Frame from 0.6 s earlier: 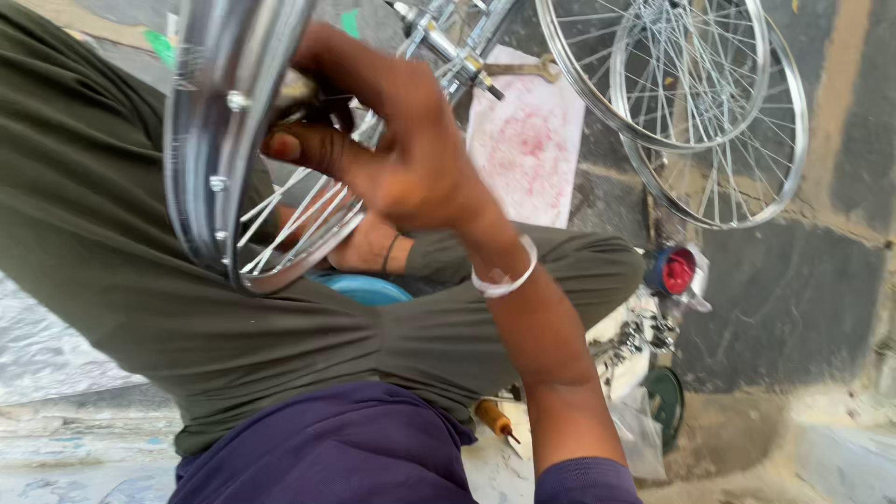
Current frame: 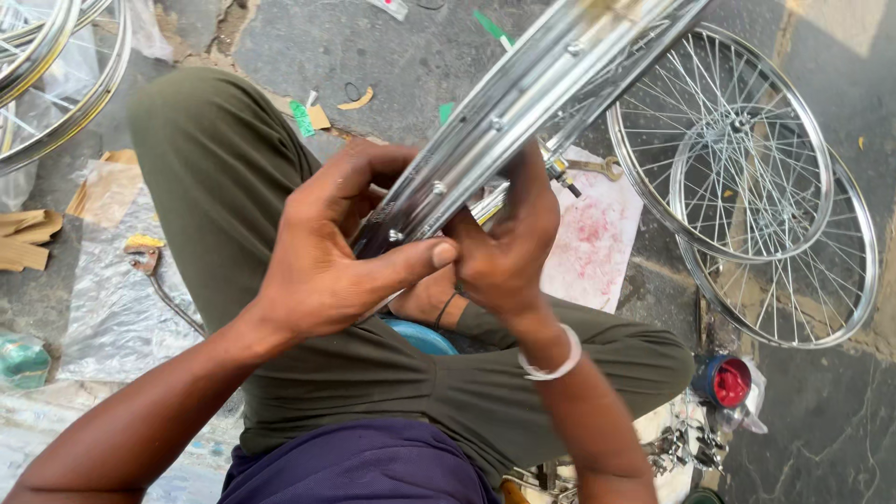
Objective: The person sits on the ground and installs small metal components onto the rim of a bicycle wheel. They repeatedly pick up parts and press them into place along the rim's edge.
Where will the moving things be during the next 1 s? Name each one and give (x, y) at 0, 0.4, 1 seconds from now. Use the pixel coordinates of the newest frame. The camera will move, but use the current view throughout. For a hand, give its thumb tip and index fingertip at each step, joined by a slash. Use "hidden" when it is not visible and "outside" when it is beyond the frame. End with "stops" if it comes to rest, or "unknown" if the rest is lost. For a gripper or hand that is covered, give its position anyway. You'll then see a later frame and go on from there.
chrome spoked bicycle wheel: (525, 119) (507, 122) (527, 139)
left hand: (439, 250)/(424, 162) (436, 246)/(434, 174) (438, 248)/(429, 194)
right hand: (450, 185)/(481, 125) (441, 216)/(483, 174) (440, 228)/(480, 160)

